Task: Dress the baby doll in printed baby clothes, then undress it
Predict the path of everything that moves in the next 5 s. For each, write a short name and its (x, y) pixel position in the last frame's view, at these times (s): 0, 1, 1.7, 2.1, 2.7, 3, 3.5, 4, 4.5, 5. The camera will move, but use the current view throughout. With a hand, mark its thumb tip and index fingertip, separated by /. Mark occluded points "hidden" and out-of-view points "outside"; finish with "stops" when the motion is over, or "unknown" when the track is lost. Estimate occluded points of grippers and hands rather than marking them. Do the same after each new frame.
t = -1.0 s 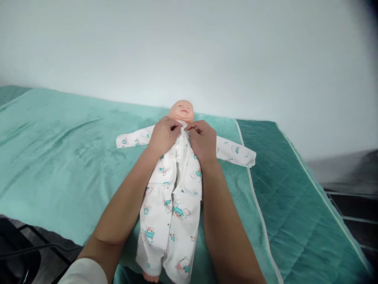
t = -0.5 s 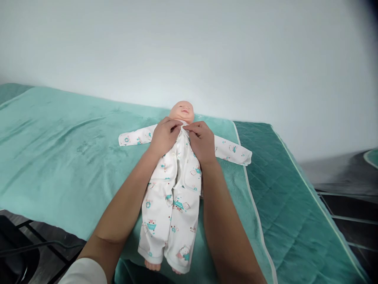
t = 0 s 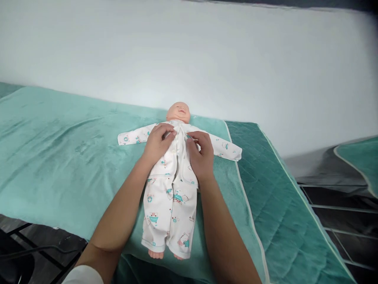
left hand: (174, 134)/(175, 134) (179, 136)/(180, 140) (183, 139)/(181, 144) (180, 139)/(180, 144) (178, 142)/(175, 147) (178, 157)/(175, 157) (184, 156)/(181, 157) (182, 157)/(179, 158) stops
right hand: (190, 140)/(187, 137) (186, 141)/(185, 139) (179, 146)/(182, 141) (179, 150)/(180, 137) (185, 156)/(195, 167) (183, 158)/(193, 171) (183, 156)/(188, 170) (183, 153)/(183, 168) (183, 149)/(181, 159) (184, 151)/(180, 158)

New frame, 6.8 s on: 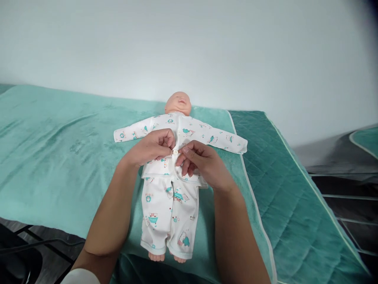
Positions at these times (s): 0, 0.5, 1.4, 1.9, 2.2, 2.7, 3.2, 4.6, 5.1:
white baby shirt with teal prints: (177, 144) (177, 145) (175, 149) (175, 150) (177, 149) (176, 147) (177, 146) (171, 159) (171, 159)
white baby pants with teal prints: (170, 215) (170, 215) (170, 215) (170, 215) (170, 215) (170, 215) (170, 215) (165, 232) (164, 230)
left hand: (171, 155)/(167, 148) (174, 157)/(175, 152) (179, 127)/(185, 120) (178, 127)/(183, 118) (172, 124)/(177, 118) (131, 139)/(129, 125) (113, 137)/(116, 124) (156, 257)/(162, 252) (152, 256)/(154, 253)
right hand: (180, 147)/(182, 154) (179, 148)/(184, 157) (181, 144)/(180, 131) (179, 125)/(178, 117) (182, 124)/(179, 116) (221, 147)/(224, 136) (228, 156)/(232, 143) (175, 253)/(170, 241) (164, 247)/(161, 243)

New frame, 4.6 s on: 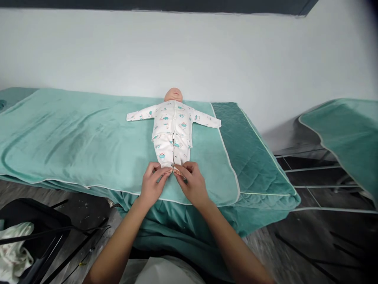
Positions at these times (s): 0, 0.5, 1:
left hand: (167, 174)/(171, 169) (165, 174)/(167, 168) (160, 178)/(164, 173)

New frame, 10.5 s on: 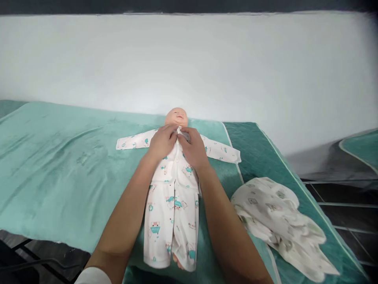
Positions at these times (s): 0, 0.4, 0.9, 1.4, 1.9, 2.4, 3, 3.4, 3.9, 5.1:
left hand: (174, 133)/(179, 127) (175, 133)/(180, 129) (175, 134)/(180, 130) (174, 136)/(182, 132) (175, 140)/(179, 137) (176, 145)/(179, 144) (178, 148)/(180, 147) (177, 150)/(180, 152) (176, 164)/(175, 165) (175, 163)/(174, 165)
right hand: (180, 136)/(179, 132) (180, 139)/(179, 131) (180, 139)/(177, 133) (181, 140)/(182, 129) (186, 141)/(184, 139) (183, 146)/(181, 150) (185, 146)/(184, 151) (187, 144)/(186, 152) (178, 161)/(180, 160) (178, 163)/(179, 161)

